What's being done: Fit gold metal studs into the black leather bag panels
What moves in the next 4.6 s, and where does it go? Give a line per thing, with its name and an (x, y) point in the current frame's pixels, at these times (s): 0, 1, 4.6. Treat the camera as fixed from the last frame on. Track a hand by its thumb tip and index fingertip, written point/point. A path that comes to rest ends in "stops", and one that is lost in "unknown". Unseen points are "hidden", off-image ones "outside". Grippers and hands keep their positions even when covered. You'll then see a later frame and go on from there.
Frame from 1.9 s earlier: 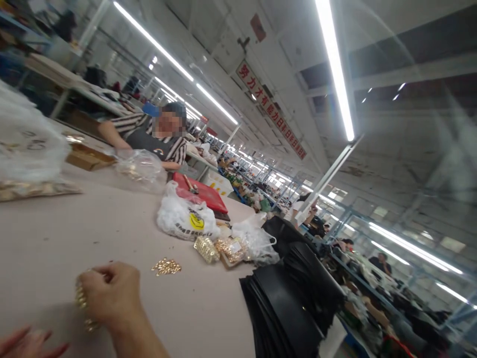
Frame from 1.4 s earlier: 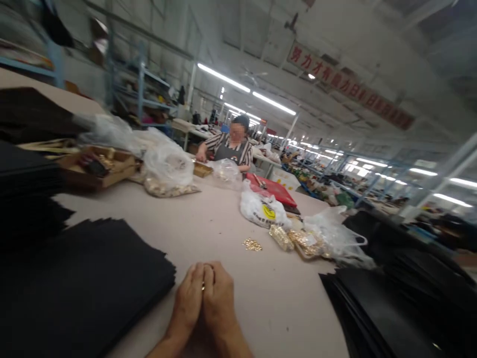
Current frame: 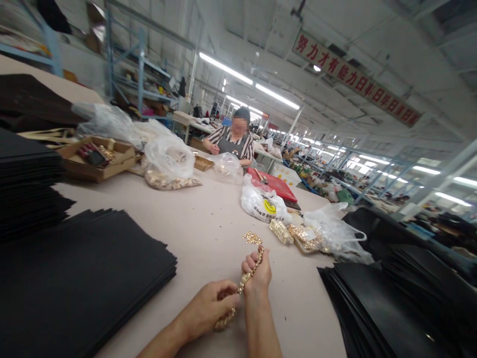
handful of gold studs: (225, 318) (203, 295) outside
small row of gold studs: (253, 266) (215, 217) (209, 220)
black leather panel: (86, 281) (86, 281) outside
left hand: (243, 299)/(239, 296) (209, 257)/(218, 260) outside
right hand: (269, 244)/(260, 248) (215, 218)/(216, 214) outside

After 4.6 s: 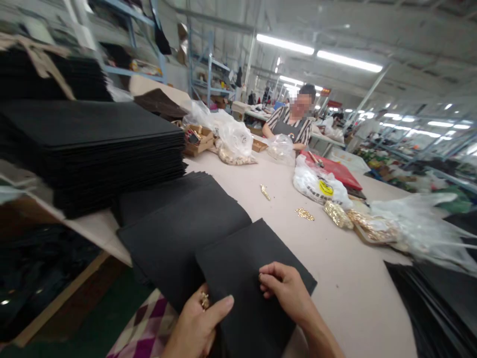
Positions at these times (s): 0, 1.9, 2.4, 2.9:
handful of gold studs: (204, 299) hidden hidden (278, 316)
black leather panel: (253, 288) hidden hidden (275, 275)
right hand: (259, 274)/(259, 276) (313, 220)/(305, 215) unknown

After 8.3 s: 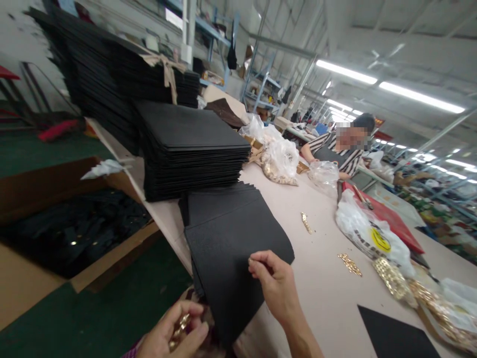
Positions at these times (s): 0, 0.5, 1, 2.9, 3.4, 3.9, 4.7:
black leather panel: (235, 261) (235, 262) (302, 341) hidden hidden hidden (310, 328)
right hand: (252, 260)/(249, 263) (262, 267)/(259, 269) (292, 323)/(289, 325) (385, 330)/(375, 312) (355, 268)/(349, 268) (347, 274)/(342, 273) (323, 342)/(319, 346)

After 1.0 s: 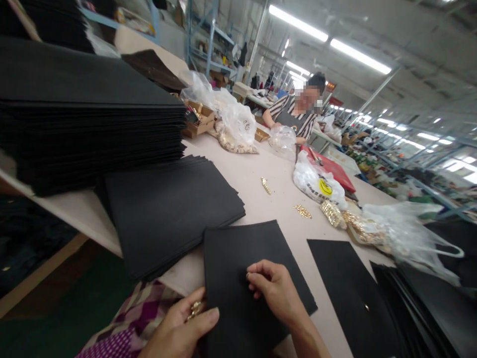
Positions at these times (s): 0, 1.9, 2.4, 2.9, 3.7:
black leather panel: (253, 283) hidden hidden hidden (266, 271)
right hand: (247, 273)/(246, 275) (322, 253)/(317, 243) (305, 215)/(302, 216) (298, 221)/(295, 222) (276, 277)/(274, 281)

